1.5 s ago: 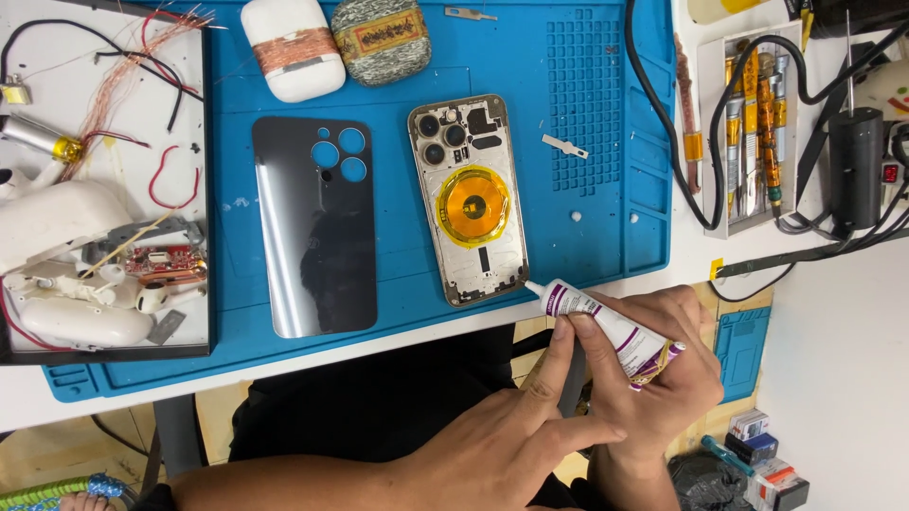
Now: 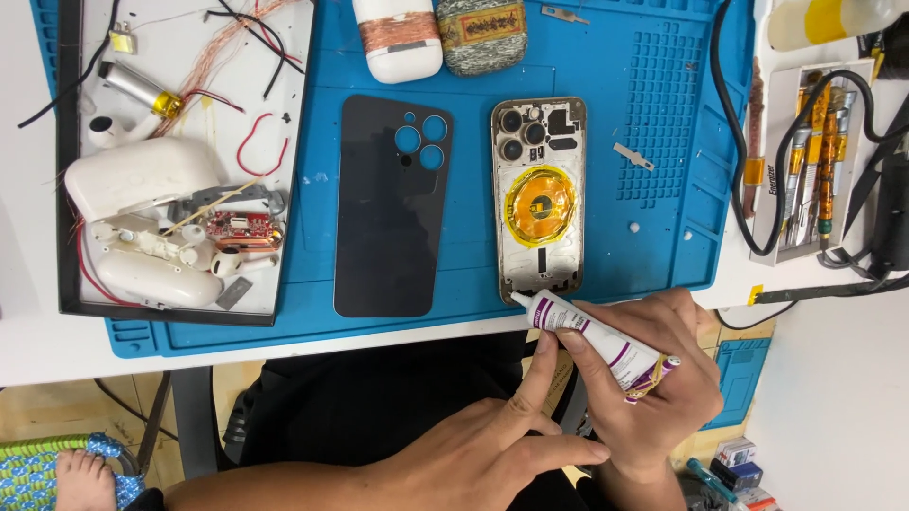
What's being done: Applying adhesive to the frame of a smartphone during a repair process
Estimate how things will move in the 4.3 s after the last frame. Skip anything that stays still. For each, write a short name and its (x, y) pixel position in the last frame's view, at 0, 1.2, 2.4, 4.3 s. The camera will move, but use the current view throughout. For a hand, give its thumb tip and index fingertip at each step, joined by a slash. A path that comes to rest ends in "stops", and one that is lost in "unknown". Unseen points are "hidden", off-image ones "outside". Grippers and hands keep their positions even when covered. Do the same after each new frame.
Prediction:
white and purple adhesive tube: (596, 341) outside (620, 159) (780, 176)
left hand: (564, 501)/(601, 450) (574, 419)/(639, 334) (496, 282)/(492, 251) (585, 316)/(548, 306)
right hand: (562, 321)/(586, 311) (855, 185)/(851, 187) (559, 145)/(602, 112) (793, 179)/(821, 166)

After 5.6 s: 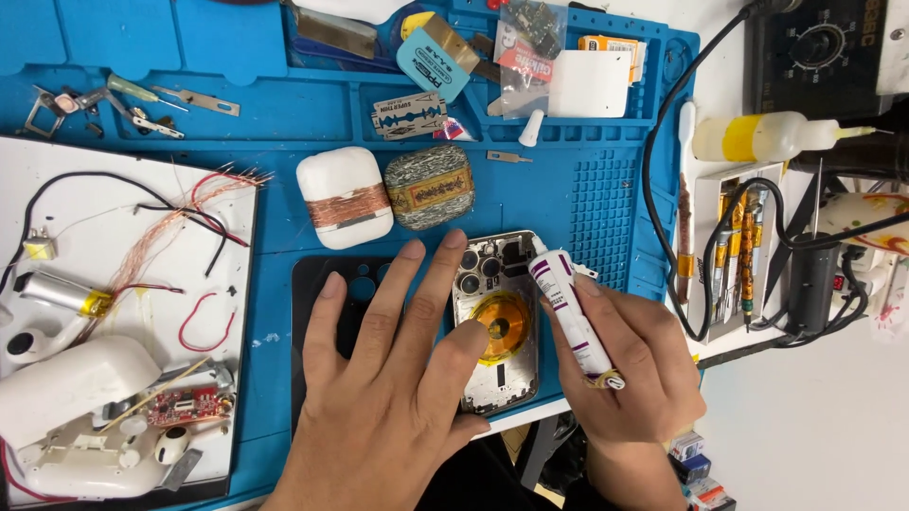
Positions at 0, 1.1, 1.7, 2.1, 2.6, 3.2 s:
white and purple adhesive tube: (574, 315) (567, 339) (569, 368) (573, 391) (579, 423) (583, 450)
left hand: (487, 438)/(471, 339) (496, 425)/(476, 332) (500, 427)/(477, 331) (494, 429)/(475, 328) (502, 426)/(478, 324) (504, 422)/(478, 329)
right hand: (553, 299)/(585, 288) (557, 332)/(581, 321) (555, 358)/(585, 350) (554, 375)/(589, 373) (554, 400)/(596, 401) (559, 429)/(602, 429)

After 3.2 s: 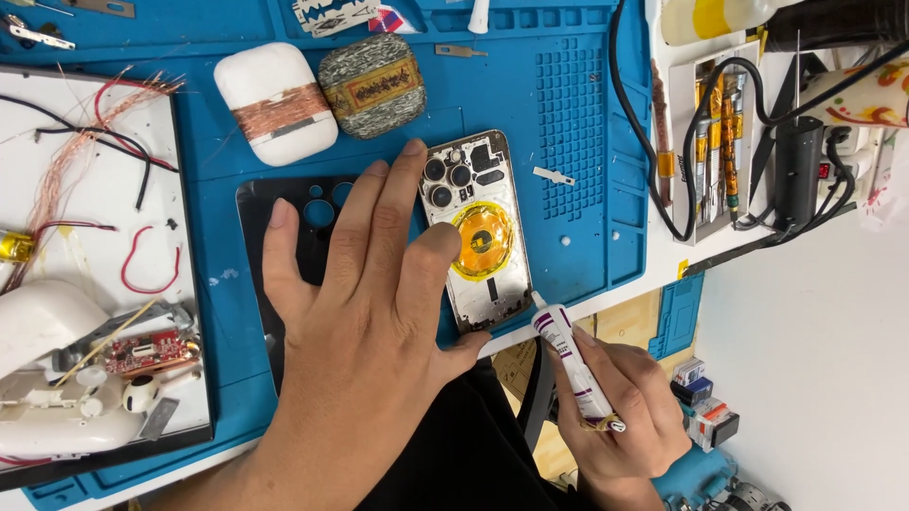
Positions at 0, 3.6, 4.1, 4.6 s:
smartphone with exposed back and orange coil: (477, 233) (509, 270) (517, 265) (551, 295)
left hand: (490, 348)/(444, 248) (398, 257)/(558, 180) (416, 247)/(539, 179) (435, 328)/(548, 224)

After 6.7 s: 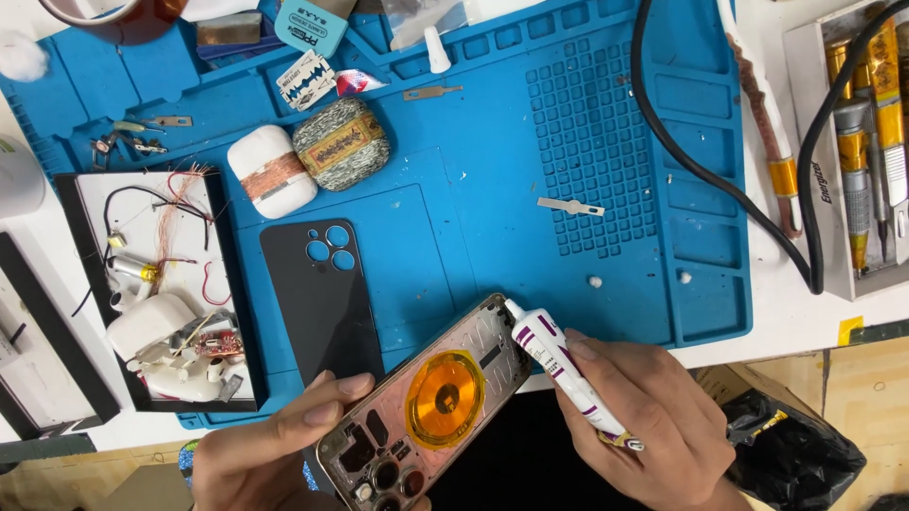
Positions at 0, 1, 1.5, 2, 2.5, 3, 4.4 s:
smartphone with exposed back and orange coil: (428, 406) (437, 407) (444, 403) (448, 402) (466, 428) (487, 433) (426, 471)
white and purple adhesive tube: (568, 375) (586, 397) (600, 416) (596, 422) (604, 430) (607, 434) outside
left hand: (358, 500)/(342, 402) (295, 423)/(346, 395) (304, 412)/(373, 391) (349, 441)/(374, 399) outside/(375, 489) outside outside
right hand: (552, 382)/(580, 350) (568, 391)/(596, 371) (581, 406)/(610, 391) (579, 408)/(605, 396) (583, 415)/(613, 405) (580, 418)/(611, 408) outside

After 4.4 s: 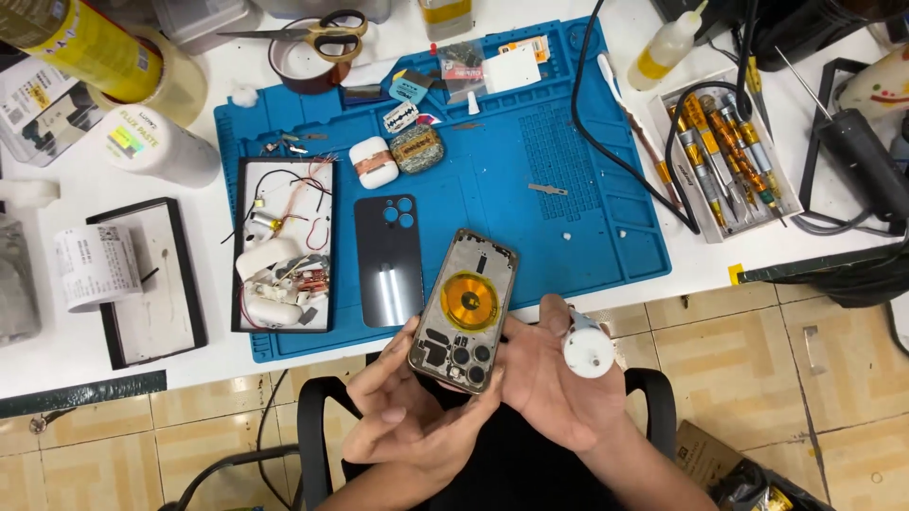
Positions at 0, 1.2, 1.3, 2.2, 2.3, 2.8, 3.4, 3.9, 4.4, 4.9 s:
smartphone with exposed back and orange coil: (464, 311) (487, 305) (488, 297) (475, 281) (472, 271) (469, 262) (470, 266) (473, 269) stops
white and purple adhesive tube: (587, 345) (570, 315) (620, 299) (531, 270) (531, 270) (526, 276) (530, 284) (537, 296) (547, 304) (557, 315)
left hand: (505, 371)/(398, 412) (516, 405)/(401, 246) (525, 391)/(411, 241) (462, 320)/(436, 270) (488, 333)/(432, 264) (496, 318)/(423, 259) (507, 338)/(421, 256) (512, 348)/(424, 254) (516, 352)/(430, 249) (517, 354)/(432, 248)
right hand: (599, 338)/(557, 337) (587, 310)/(564, 308) (616, 295)/(609, 284) (513, 274)/(532, 250) (513, 275)/(530, 250) (513, 286)/(526, 258) (518, 293)/(529, 265) (525, 304)/(537, 274) (535, 311)/(546, 285) (543, 318)/(557, 295)

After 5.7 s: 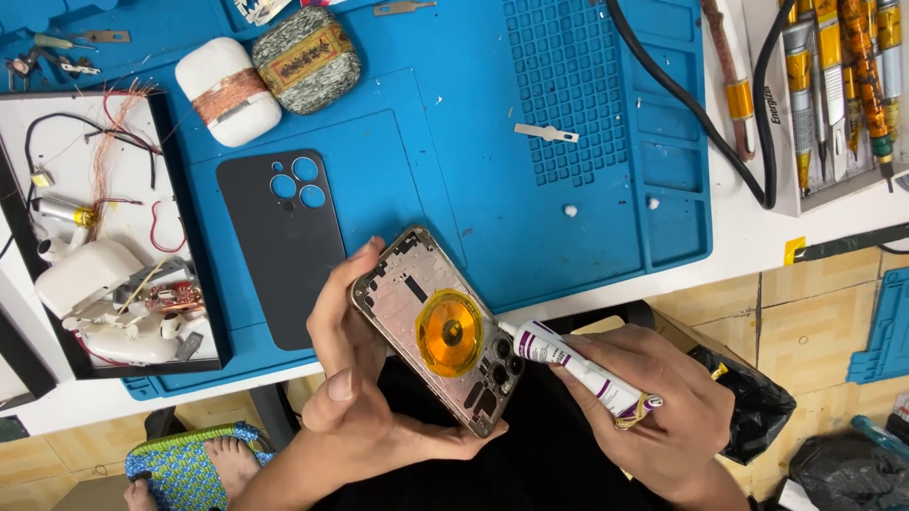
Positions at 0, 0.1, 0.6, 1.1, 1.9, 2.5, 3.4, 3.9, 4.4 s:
smartphone with exposed back and orange coil: (439, 331) (440, 332) (442, 330) (446, 327) (450, 324) (443, 375) (409, 441) (403, 415) (392, 357)
white and purple adhesive tube: (582, 369) (584, 372) (594, 380) (597, 391) (598, 404) (757, 407) (663, 431) outside (726, 355)
left hand: (504, 439)/(358, 375) (508, 436)/(362, 379) (512, 427)/(365, 387) (517, 425)/(376, 400) (365, 436)/(357, 281) (534, 439)/(293, 467) outside/(248, 254) (409, 496)/(328, 366) (406, 428)/(322, 318)
right hand: (549, 363)/(579, 340) (553, 365)/(582, 341) (564, 373)/(591, 349) (567, 387)/(597, 363) (568, 401)/(603, 377) (795, 403)/(745, 375) (688, 418)/(611, 406) (822, 454)/(800, 403) (696, 370)/(733, 320)

